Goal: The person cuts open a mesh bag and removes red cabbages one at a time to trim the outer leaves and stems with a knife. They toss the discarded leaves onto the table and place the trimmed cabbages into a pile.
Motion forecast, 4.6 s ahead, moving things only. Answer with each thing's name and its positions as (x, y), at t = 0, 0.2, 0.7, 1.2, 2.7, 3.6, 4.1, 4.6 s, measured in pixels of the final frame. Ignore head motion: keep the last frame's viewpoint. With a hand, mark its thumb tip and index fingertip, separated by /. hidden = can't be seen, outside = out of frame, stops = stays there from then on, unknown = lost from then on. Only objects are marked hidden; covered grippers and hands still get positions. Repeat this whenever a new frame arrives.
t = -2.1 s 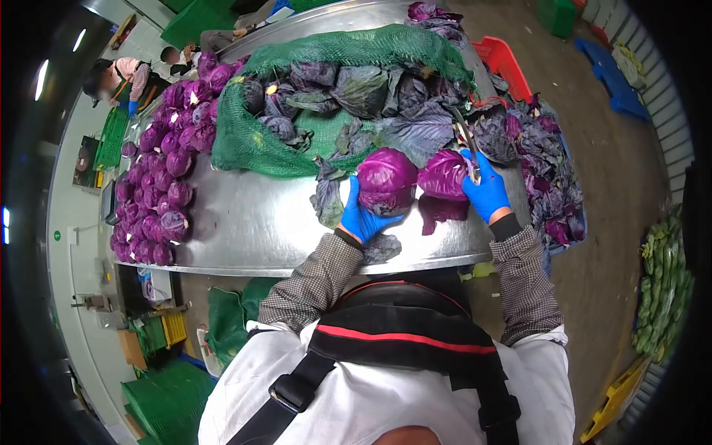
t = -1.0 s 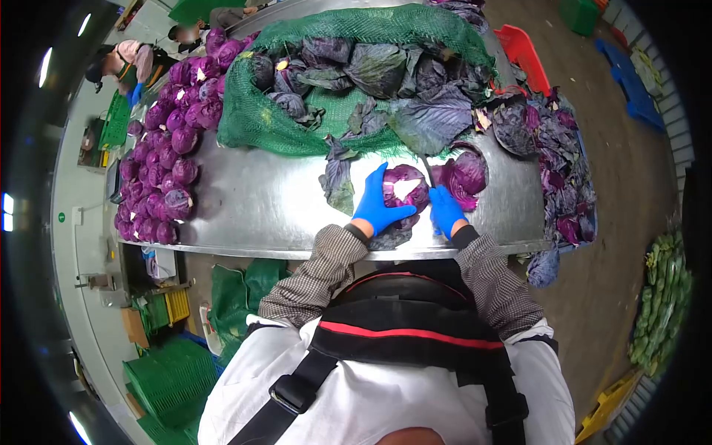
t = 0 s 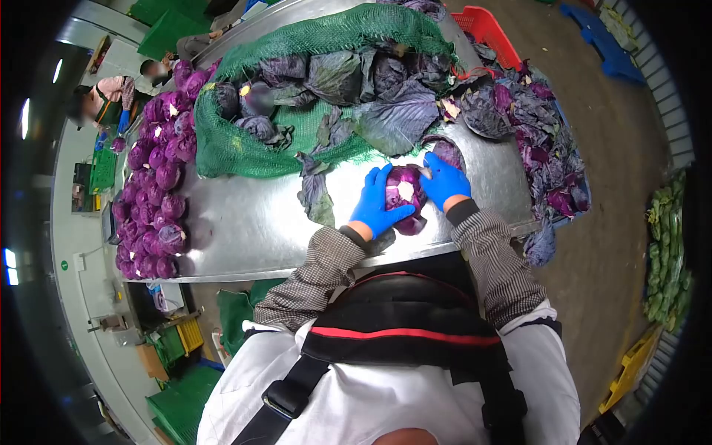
red cabbage: (405, 194) (390, 197) (394, 203) (366, 184) (337, 171) (365, 207) (384, 194) (396, 193)
curved knife: (439, 160) (446, 157) (439, 169) hidden (427, 176) (393, 186) (400, 190) (408, 174)
left hand: (411, 210)/(386, 166) (399, 219)/(376, 176) (388, 209)/(372, 178) (320, 181)/(366, 173) (304, 184)/(337, 156) (378, 220)/(339, 180) (399, 200)/(363, 170) (404, 208)/(374, 171)
right hand: (421, 175)/(431, 161) (434, 177)/(449, 162) (433, 198)/(436, 187) (404, 185)/(424, 153) (420, 210)/(426, 206) (398, 198)/(395, 200) (415, 206)/(422, 204) (408, 181)/(421, 170)

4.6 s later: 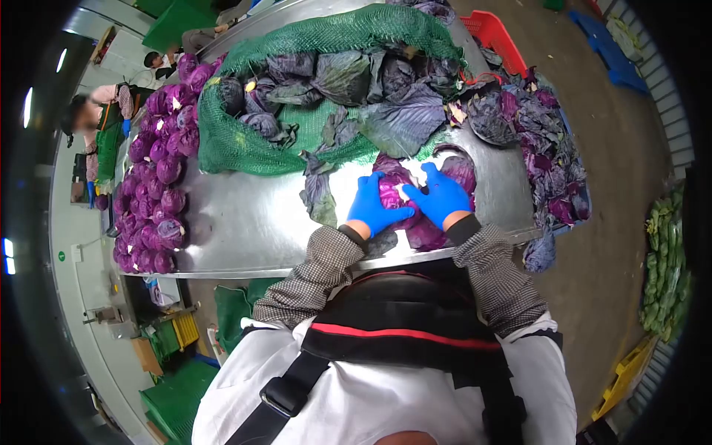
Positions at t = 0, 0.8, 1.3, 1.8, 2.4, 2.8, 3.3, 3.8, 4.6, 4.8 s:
red cabbage: (400, 196) (382, 204) (383, 192) (353, 192) (393, 181) (342, 196) (306, 213) (348, 209) (358, 216) (352, 219)
curved knife: (414, 178) (419, 178) (414, 150) (463, 166) (431, 150) (374, 168) (317, 178) (373, 196) (373, 178) (393, 165)
left hand: (408, 211)/(380, 173) (391, 223)/(360, 184) (333, 178)/(374, 164) (307, 190)/(346, 169) (333, 193)/(360, 174) (305, 193)/(325, 177) (281, 225)/(290, 204) (364, 224)/(328, 191) (370, 239)/(338, 198) (366, 240)/(331, 205)
right hand: (414, 185)/(426, 174) (413, 208)/(416, 186) (397, 214)/(426, 153) (452, 181)/(467, 154) (434, 179)/(421, 167) (380, 191)/(376, 199) (321, 210)/(327, 184) (379, 208)/(383, 201) (372, 191)/(377, 177) (389, 185)/(400, 171)

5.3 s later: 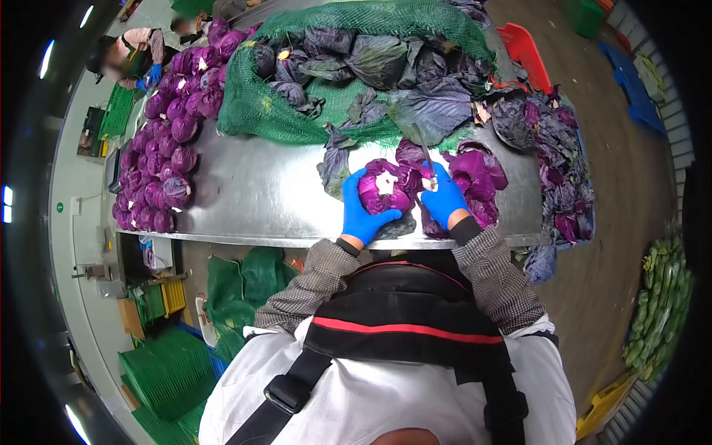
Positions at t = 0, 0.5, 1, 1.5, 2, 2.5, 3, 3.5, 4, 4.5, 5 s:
red cabbage: (385, 189) (379, 174) (367, 156) (386, 179) (372, 168) (375, 166) (376, 165) (370, 168) (369, 176) (380, 189) (322, 174)
curved knife: (428, 162) (450, 157) (443, 130) (466, 114) (486, 101) (377, 156) (375, 156) (450, 156) (423, 154) (390, 153) (402, 138)
left hand: (401, 216)/(368, 171) (394, 198)/(354, 155) (329, 159)/(388, 156) (353, 169)/(376, 154) (318, 164)/(370, 155) (324, 169)/(376, 155) (323, 168)/(374, 152) (316, 169)/(371, 154) unknown
right hand: (417, 194)/(427, 164) (438, 186)/(448, 153) (423, 164)/(444, 114) (404, 187)/(401, 155) (471, 142)/(478, 133) (396, 194)/(411, 165) (396, 191)/(410, 175) (437, 158)/(445, 153) (381, 187)/(380, 142) (405, 202)/(403, 180) (402, 175)/(411, 152)

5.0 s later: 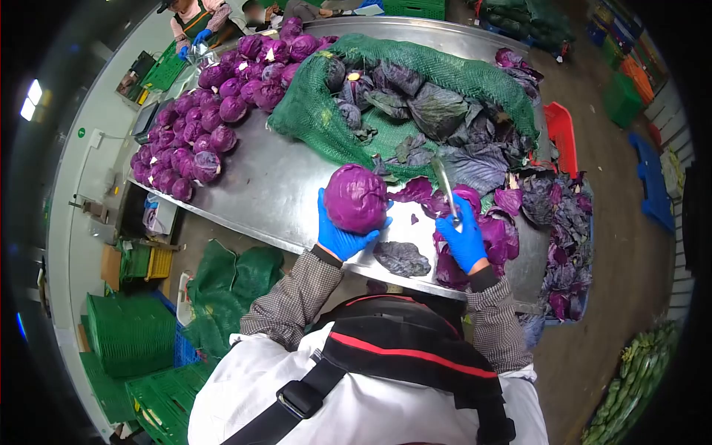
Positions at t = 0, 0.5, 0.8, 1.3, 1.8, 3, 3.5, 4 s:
red cabbage: (356, 199) (319, 196) (252, 161) (246, 118) stops
red cabbage: (438, 111) (438, 111) (438, 111) (434, 110) (426, 119) (415, 211) (385, 226) (414, 237)
curved knife: (446, 189) (415, 219) (423, 171) (433, 94) (424, 102) (440, 207) (410, 209) (436, 212)
bunch of purple cabbage leaves: (478, 234) (478, 234) (522, 224) (524, 236) (525, 243) stops
left hand: (323, 190)/(371, 186) (279, 184)/(329, 168) (241, 164)/(267, 158) (410, 107)/(413, 126) (407, 107)/(430, 115) (423, 221)/(407, 177) (339, 215)/(320, 166) (361, 208)/(333, 179)
right hand: (437, 222)/(449, 204) (408, 231)/(419, 213) (510, 230)/(516, 219) (446, 109)/(457, 92) (428, 111)/(443, 100) (443, 222)/(444, 221) (406, 237)/(414, 221) (425, 236)/(440, 210)

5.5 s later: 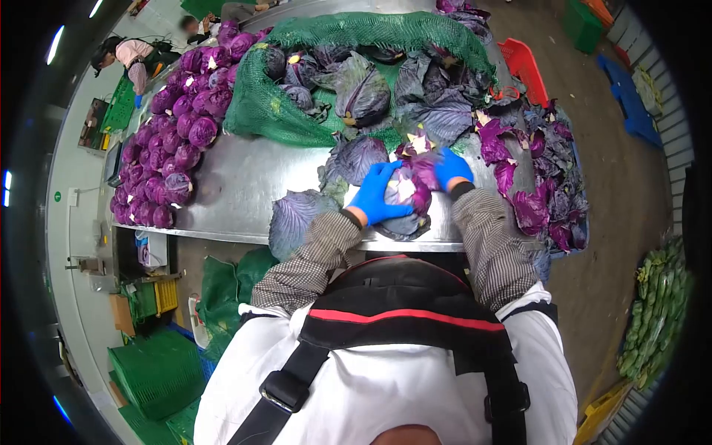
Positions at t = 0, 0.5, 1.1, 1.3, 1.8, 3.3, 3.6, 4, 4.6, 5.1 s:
red cabbage: (403, 196) (396, 189) (400, 179) (400, 176) (392, 181) (393, 176) (378, 174) (373, 158) (363, 148) (391, 147)
curved knife: hidden (483, 165) (414, 167) (411, 169) (424, 157) (416, 140) (430, 154) (396, 115) (415, 142) (431, 167)
left hand: (407, 208)/(394, 163) (397, 186)/(375, 158) (411, 195)/(384, 152) (411, 189)/(384, 147) (391, 198)/(367, 153) (399, 191)/(384, 143) (355, 164)/(365, 149) (335, 144)/(370, 135) (332, 142)/(365, 128) (347, 146)/(381, 129)
right hand: (434, 161)/(438, 154) (473, 175)/(481, 164) (424, 181)/(427, 173) (433, 188)/(437, 185) (431, 181)/(437, 171) (420, 155)/(426, 146) (434, 170)/(441, 163) (397, 156)/(411, 132) (399, 184)/(406, 161) (405, 191)/(435, 135)

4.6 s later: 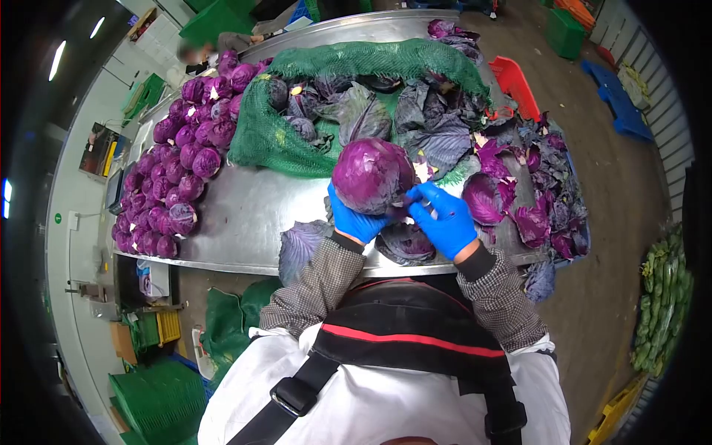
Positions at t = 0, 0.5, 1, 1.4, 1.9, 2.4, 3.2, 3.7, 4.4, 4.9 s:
red cabbage: (373, 177) (400, 174) (430, 185) (432, 190) (399, 196) (369, 186) (392, 220) (397, 213) (368, 221) (378, 227)
curved knife: (423, 168) (440, 191) (514, 139) (476, 153) (476, 180) (431, 145) (407, 209) (425, 195) (431, 179) hidden
left hand: (343, 172)/(373, 157) (357, 175)/(389, 157) (403, 184)/(422, 163) (411, 187)/(424, 170) (426, 220)/(417, 184) (332, 183)/(369, 164) (406, 243)/(383, 194) (412, 232)/(385, 187) (372, 232)/(346, 200) (388, 239)/(364, 203)
right hand: (410, 209)/(415, 187) (417, 215)/(441, 160) (498, 149)/(502, 131) (474, 197)/(480, 179) (464, 182)/(469, 174) (428, 178)/(440, 147) (421, 223)/(424, 222) (425, 214)/(428, 214) (434, 206)/(442, 197) (380, 215)/(389, 193)

